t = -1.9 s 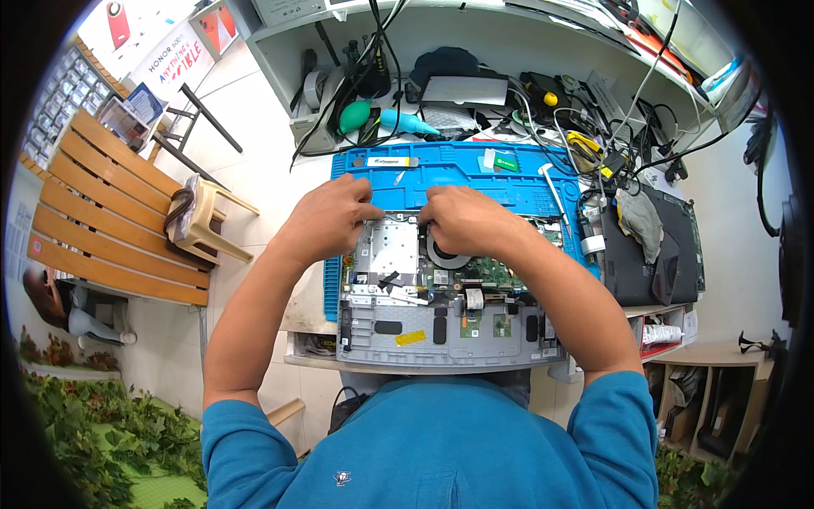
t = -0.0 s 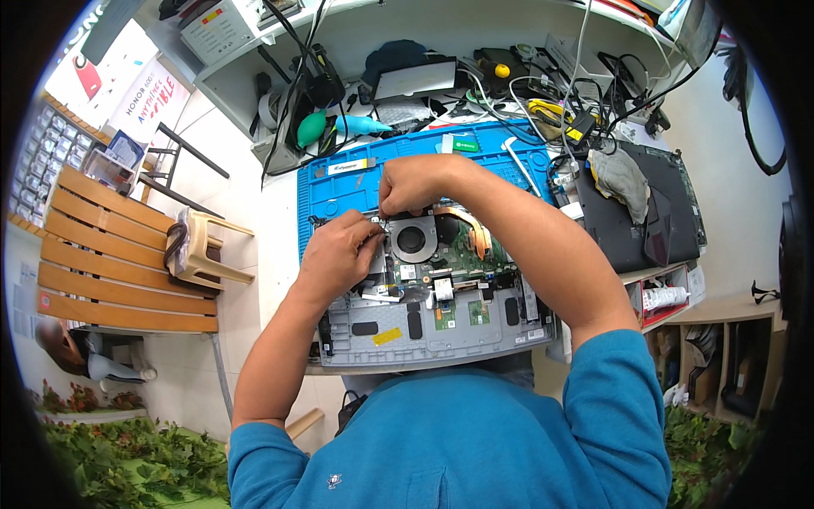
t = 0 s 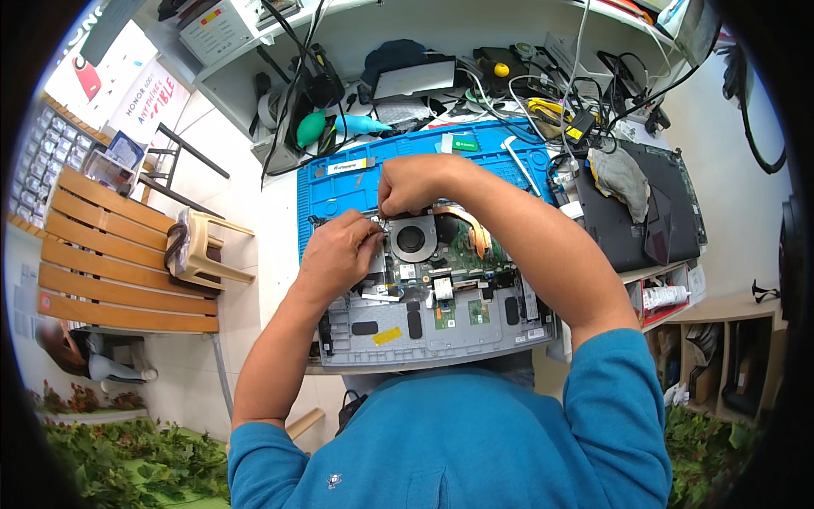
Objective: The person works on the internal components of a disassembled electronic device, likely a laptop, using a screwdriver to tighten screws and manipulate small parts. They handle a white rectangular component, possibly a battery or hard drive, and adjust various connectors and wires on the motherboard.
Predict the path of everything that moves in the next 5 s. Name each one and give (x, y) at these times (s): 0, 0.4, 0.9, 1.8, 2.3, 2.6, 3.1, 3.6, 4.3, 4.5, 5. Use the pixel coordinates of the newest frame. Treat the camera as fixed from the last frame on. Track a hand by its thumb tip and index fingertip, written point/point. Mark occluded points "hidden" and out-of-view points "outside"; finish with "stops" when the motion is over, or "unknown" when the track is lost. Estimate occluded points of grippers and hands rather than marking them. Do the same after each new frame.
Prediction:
thin black laptop wire: (383, 224) (377, 229) (380, 233) (384, 233) (383, 234) (383, 235) (382, 239) (380, 240) (381, 238) (380, 237) (376, 245)
left hand: (378, 238)/(377, 231) (371, 236)/(367, 232) (374, 240)/(367, 238) (375, 248)/(369, 245) (375, 243)/(370, 241) (375, 250)/(370, 247) (372, 250)/(368, 247) (368, 250)/(370, 238) (359, 244)/(366, 240) (365, 241)/(368, 236) (369, 257)/(370, 250)
right hand: (390, 214)/(388, 217) (389, 225)/(386, 213) (389, 232)/(385, 210) (387, 213)/(383, 204) (382, 220)/(384, 206) (384, 222)/(382, 206) (386, 228)/(386, 206) (386, 229)/(383, 208) (386, 228)/(381, 209) (387, 224)/(382, 208) (382, 233)/(382, 211)

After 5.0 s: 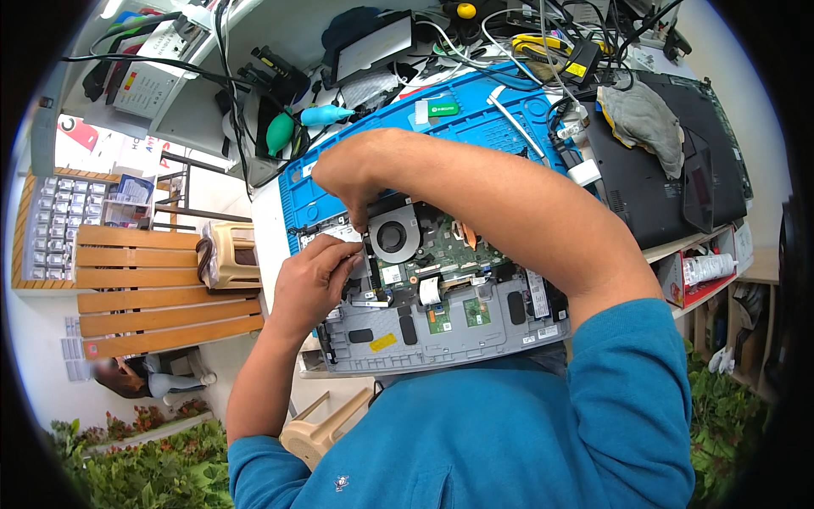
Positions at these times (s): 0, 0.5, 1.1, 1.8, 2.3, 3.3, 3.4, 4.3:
thin black laptop wire: (365, 243) (369, 245) (373, 240) (377, 256) (377, 260) (385, 257) (382, 258) (385, 265)
left hand: (357, 259)/(358, 250) (366, 255)/(364, 250) (373, 252)/(371, 249) (376, 269)/(375, 263) (367, 277)/(368, 268) (377, 273)/(374, 264) stops
right hand: (370, 228)/(367, 203) (369, 229)/(368, 203) (372, 227)/(374, 201) (381, 242)/(372, 213) (384, 248)/(378, 221) (386, 243)/(375, 196) (388, 242)/(379, 209) (416, 282)/(411, 275)

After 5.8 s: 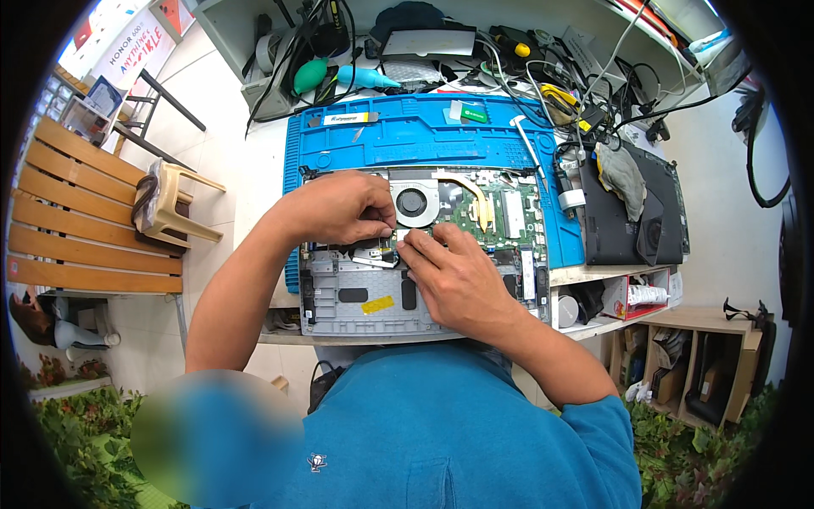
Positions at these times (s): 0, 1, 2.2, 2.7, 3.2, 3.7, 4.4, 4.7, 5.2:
right hand: (423, 276)/(406, 246) (413, 271)/(407, 247) (412, 262)/(406, 242) (422, 261)/(406, 241) stops

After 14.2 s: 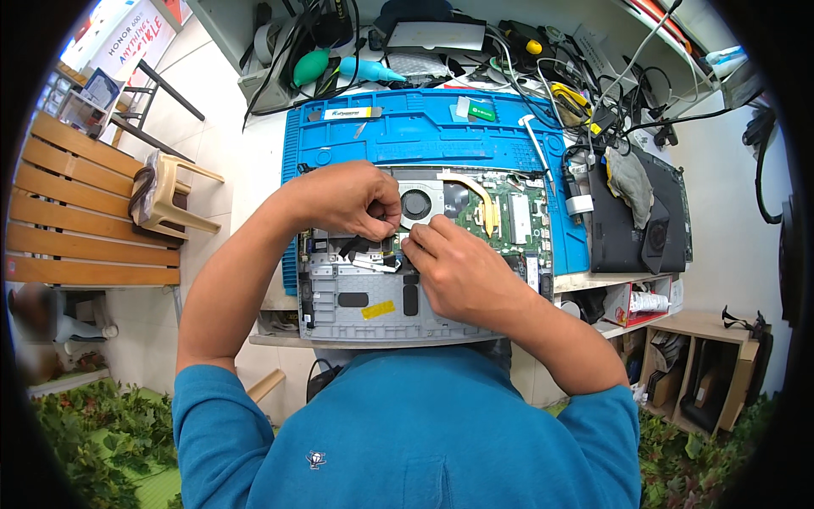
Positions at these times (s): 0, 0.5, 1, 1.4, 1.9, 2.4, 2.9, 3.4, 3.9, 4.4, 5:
left hand: (384, 234)/(383, 224) (382, 232)/(385, 223) (383, 235)/(384, 225) (384, 234)/(385, 221) (377, 230)/(384, 221) (374, 255)/(390, 234) (390, 259)/(391, 244) (404, 443)/(366, 441) (553, 453)/(532, 487) (333, 125)/(336, 111) (325, 118)/(327, 107)
right hand: (431, 273)/(417, 248) (427, 266)/(415, 246) (426, 260)/(417, 247) (419, 263)/(414, 247) (422, 267)/(414, 248) (420, 276)/(415, 249) (410, 280)/(415, 251) stops

